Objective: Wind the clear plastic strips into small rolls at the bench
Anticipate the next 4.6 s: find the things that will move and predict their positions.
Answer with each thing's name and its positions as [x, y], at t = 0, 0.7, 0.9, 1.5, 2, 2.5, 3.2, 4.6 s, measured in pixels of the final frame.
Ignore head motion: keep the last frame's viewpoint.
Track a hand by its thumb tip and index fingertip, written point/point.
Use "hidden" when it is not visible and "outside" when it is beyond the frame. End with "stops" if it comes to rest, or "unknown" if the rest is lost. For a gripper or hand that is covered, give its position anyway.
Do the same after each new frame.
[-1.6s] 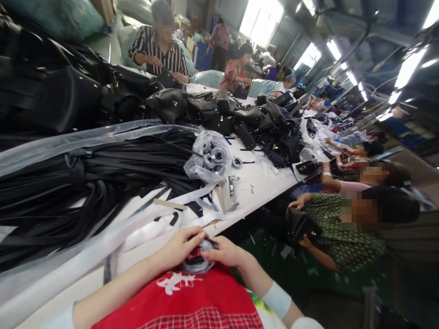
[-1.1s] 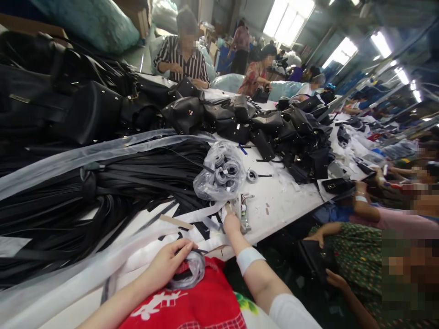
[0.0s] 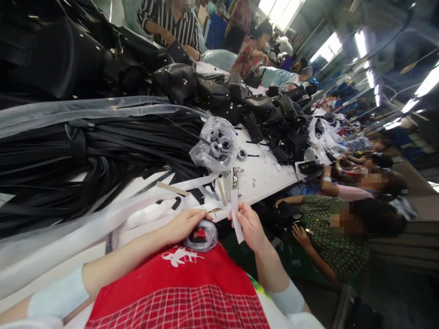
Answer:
coiled black strap in clear sleeve: [202, 236] [193, 251] [194, 250] [203, 253] [205, 252] [204, 251] [225, 225] [218, 217]
short white paper strip: [236, 216] [208, 233] [210, 244] [212, 229] [215, 231] [211, 227] [227, 220] [218, 217]
left hand: [210, 212]/[211, 222] [212, 224]/[207, 238] [206, 224]/[205, 234] [215, 239]/[207, 248] [215, 234]/[209, 245] [214, 238]/[208, 236] [234, 216]/[226, 216] [225, 214]/[218, 210]
right hand: [234, 212]/[230, 215] [201, 245]/[205, 245] [202, 247]/[210, 242] [214, 217]/[215, 228] [220, 225]/[214, 229] [213, 235]/[212, 236] [243, 187]/[243, 186] [224, 223]/[222, 226]

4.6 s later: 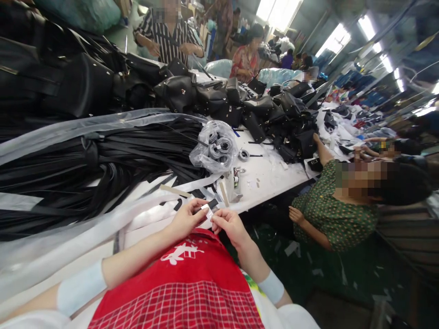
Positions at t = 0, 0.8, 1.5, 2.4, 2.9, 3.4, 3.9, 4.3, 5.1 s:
coiled black strap in clear sleeve: [208, 212] [208, 206] [231, 133] hidden hidden hidden hidden hidden hidden
black strap in clear sleeve: [86, 128] [86, 128] [86, 128] hidden hidden [259, 222] [231, 204] [229, 221] [213, 216]
short white paper strip: [207, 212] [203, 208] [225, 133] hidden hidden hidden hidden hidden hidden
left hand: [212, 208]/[209, 205] [206, 205]/[210, 202] [169, 177]/[172, 184] unknown
right hand: [212, 217]/[212, 221] [199, 204]/[201, 212] [219, 133]/[223, 131] unknown

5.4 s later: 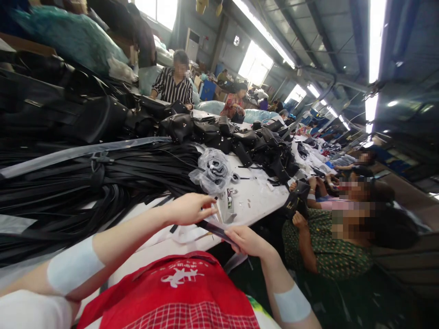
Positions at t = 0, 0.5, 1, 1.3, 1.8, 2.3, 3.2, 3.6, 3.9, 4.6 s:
black strap in clear sleeve: [214, 229] [264, 228] [256, 216] [236, 211] [238, 209] [219, 180] [201, 161] [226, 194] [209, 196] [217, 182]
right hand: [228, 231]/[228, 245] [240, 236]/[236, 232] [234, 214]/[239, 226] [231, 223]/[226, 208] [244, 211]/[241, 215] [222, 243]/[214, 254] [214, 218]/[212, 212] [235, 191]/[230, 200] [223, 209]/[219, 217] [211, 200]/[207, 209]

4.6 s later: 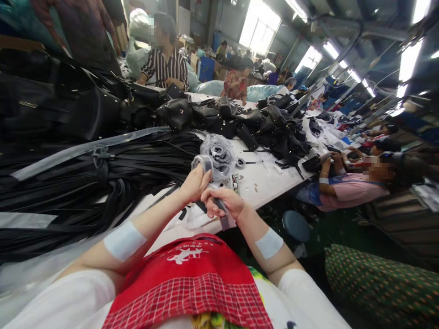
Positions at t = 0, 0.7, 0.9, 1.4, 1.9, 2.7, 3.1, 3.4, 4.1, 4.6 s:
black strap in clear sleeve: [204, 174] [199, 202] [198, 202] [186, 223] [185, 216] [173, 221] [180, 221] [182, 223] [182, 235] [194, 244]
short white paper strip: hidden hidden hidden hidden hidden [183, 208] [194, 188] [195, 218] [188, 229] [200, 229]
left hand: [212, 171]/[210, 175] [198, 183]/[205, 199] [194, 184]/[200, 196] [190, 207]/[189, 216] [188, 200]/[188, 208] [176, 202]/[177, 211] [182, 202]/[184, 210] [185, 203]/[190, 211] [185, 221]/[193, 224] [198, 234]/[199, 242]
right hand: [207, 191]/[203, 201] [208, 196]/[200, 201] [204, 199]/[199, 209] [212, 204]/[214, 207] [225, 198]/[226, 199] [185, 200]/[184, 202] [201, 194]/[198, 197] [205, 211]/[209, 215] [190, 228]/[191, 229] [198, 217]/[199, 226]

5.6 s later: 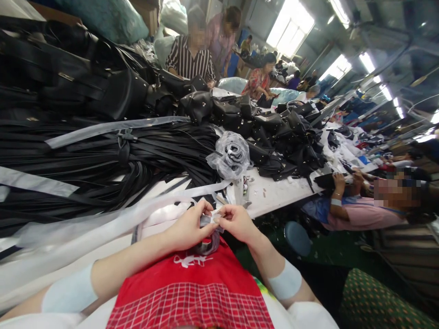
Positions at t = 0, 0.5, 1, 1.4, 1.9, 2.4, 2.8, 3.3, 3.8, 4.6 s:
black strap in clear sleeve: [206, 238] [213, 213] [224, 211] [230, 210] [227, 206] [224, 207] [220, 203] [226, 190] [240, 164] [227, 148]
short white paper strip: [215, 219] [218, 205] [224, 205] [229, 204] [227, 205] [223, 206] [220, 201] [223, 187] [237, 165] hidden
left hand: [217, 224]/[213, 218] [223, 198]/[220, 204] [230, 200]/[225, 204] [236, 200]/[229, 204] [234, 203]/[230, 206] [227, 202]/[225, 205] [223, 198]/[221, 200] [216, 195]/[217, 190] [207, 157]/[204, 167] [200, 163]/[200, 163]
right hand: [214, 221]/[216, 221] [224, 220]/[219, 203] [251, 193]/[251, 193] [251, 203]/[250, 204] [250, 200]/[248, 203] [226, 209]/[224, 216] [221, 210]/[217, 213] [220, 198]/[217, 191] [235, 165]/[237, 166] [221, 151]/[222, 150]

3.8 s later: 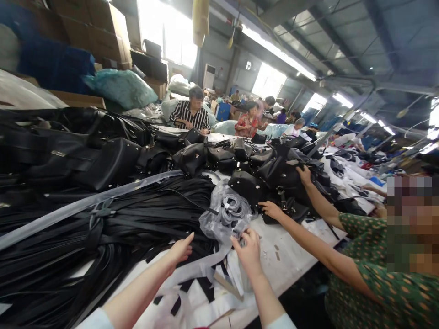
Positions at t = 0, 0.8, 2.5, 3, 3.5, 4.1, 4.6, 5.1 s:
black strap in clear sleeve: [241, 234] [224, 204] hidden hidden hidden hidden hidden hidden
black strap in clear sleeve: [93, 200] [93, 200] [197, 273] [203, 280] outside outside outside [231, 327]
clear plastic bag of rolls: [226, 212] [221, 207] [222, 221] stops
left hand: [197, 232]/[195, 243] [190, 237]/[190, 234] outside [160, 255]/[171, 258] outside outside outside outside
right hand: [233, 238]/[237, 237] [217, 209]/[219, 206] outside/[183, 322] outside/[229, 326] outside outside outside outside

